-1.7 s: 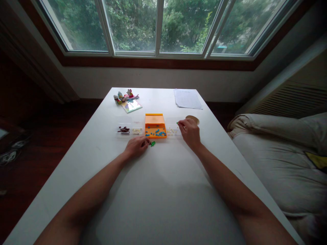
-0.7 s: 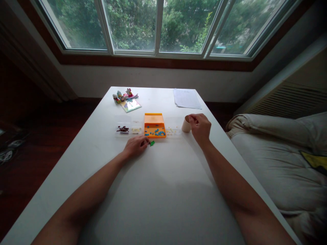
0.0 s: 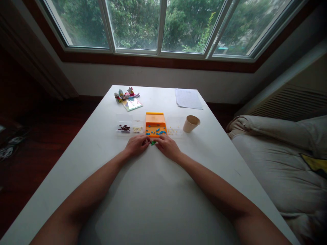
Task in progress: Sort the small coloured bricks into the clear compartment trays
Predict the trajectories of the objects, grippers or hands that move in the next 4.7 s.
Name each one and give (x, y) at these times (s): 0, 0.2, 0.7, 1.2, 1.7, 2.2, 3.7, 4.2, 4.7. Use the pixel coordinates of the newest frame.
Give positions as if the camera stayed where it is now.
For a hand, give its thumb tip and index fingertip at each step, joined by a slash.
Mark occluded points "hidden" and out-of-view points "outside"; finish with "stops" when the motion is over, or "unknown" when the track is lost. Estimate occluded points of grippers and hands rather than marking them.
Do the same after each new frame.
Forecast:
small green brick: hidden hidden (157, 142) (171, 128) (196, 117) hidden hidden hidden hidden
right hand: (157, 144)/(154, 141) (158, 143)/(156, 143) (158, 143)/(159, 144) (173, 130)/(172, 130) (198, 117)/(198, 117) (163, 138)/(161, 139) (184, 123)/(184, 121) (187, 122)/(185, 121) (155, 145)/(154, 144)

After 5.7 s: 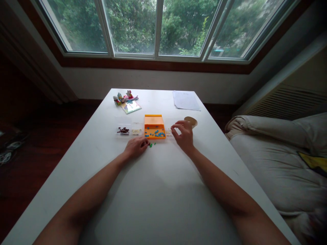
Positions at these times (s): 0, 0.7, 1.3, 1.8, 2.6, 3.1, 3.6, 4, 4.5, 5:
small green brick: hidden hidden hidden hidden hidden (150, 157) (146, 162) (153, 147) (189, 119) hidden
right hand: (173, 128)/(172, 128) (178, 125)/(176, 125) (154, 147)/(151, 144) (154, 147)/(153, 146) (155, 147)/(154, 147) (156, 146)/(156, 147) (148, 164)/(146, 163) (154, 149)/(153, 149) (191, 119)/(191, 119) (192, 120)/(191, 119)

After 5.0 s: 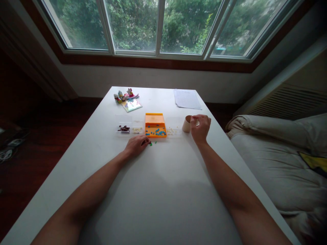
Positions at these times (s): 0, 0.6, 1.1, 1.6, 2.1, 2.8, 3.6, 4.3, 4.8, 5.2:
small green brick: (156, 142) (156, 142) (156, 143) (157, 142) (186, 119) hidden hidden hidden hidden hidden
small green brick: (151, 145) (151, 145) (151, 145) (151, 145) (151, 145) (151, 145) (152, 146) (155, 145) (186, 121) hidden
left hand: (147, 142)/(149, 143) (134, 129)/(134, 129) (124, 126)/(124, 126) (143, 139)/(145, 139) (146, 144)/(150, 143) stops
right hand: (193, 118)/(193, 118) (158, 144)/(155, 143) (158, 145)/(156, 143) (159, 142)/(158, 144) (189, 120)/(188, 119) (181, 125)/(179, 125) (155, 149)/(152, 148) (156, 146)/(156, 147) (188, 122)/(188, 122) (190, 123)/(191, 119)

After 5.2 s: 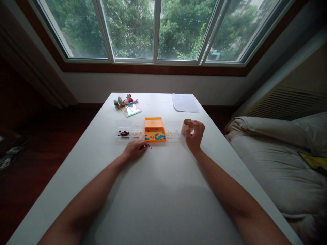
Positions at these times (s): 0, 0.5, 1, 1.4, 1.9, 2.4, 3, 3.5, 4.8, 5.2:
small green brick: (151, 148) (151, 148) (151, 148) (151, 148) (153, 147) (155, 147) (157, 150) (172, 132) hidden hidden
small dark brown brick: hidden (149, 145) (149, 145) (149, 145) (149, 145) (148, 145) (125, 131) hidden hidden hidden
left hand: (145, 148)/(148, 147) (133, 134)/(134, 133) (123, 131)/(124, 130) (127, 132)/(127, 131) (146, 146)/(150, 145) (146, 147)/(147, 147) (126, 132)/(125, 131) (133, 135)/(133, 134) (144, 152)/(142, 147) (147, 154)/(146, 143)
right hand: (188, 127)/(188, 123) (171, 138)/(168, 136) (167, 142)/(164, 141) (163, 145)/(160, 145) (156, 155)/(151, 148) (158, 151)/(156, 152) (159, 150)/(159, 151) (173, 133)/(173, 133) (166, 153)/(167, 147) (163, 156)/(165, 144)

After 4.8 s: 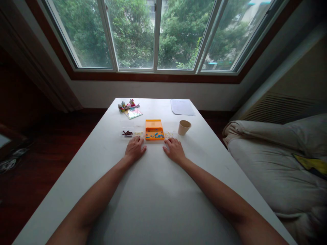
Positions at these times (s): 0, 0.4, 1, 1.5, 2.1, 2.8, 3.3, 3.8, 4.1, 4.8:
left hand: (146, 146)/(144, 142) (148, 148)/(147, 139) (149, 149)/(151, 142) (149, 149)/(149, 140) (151, 152)/(150, 141) unknown

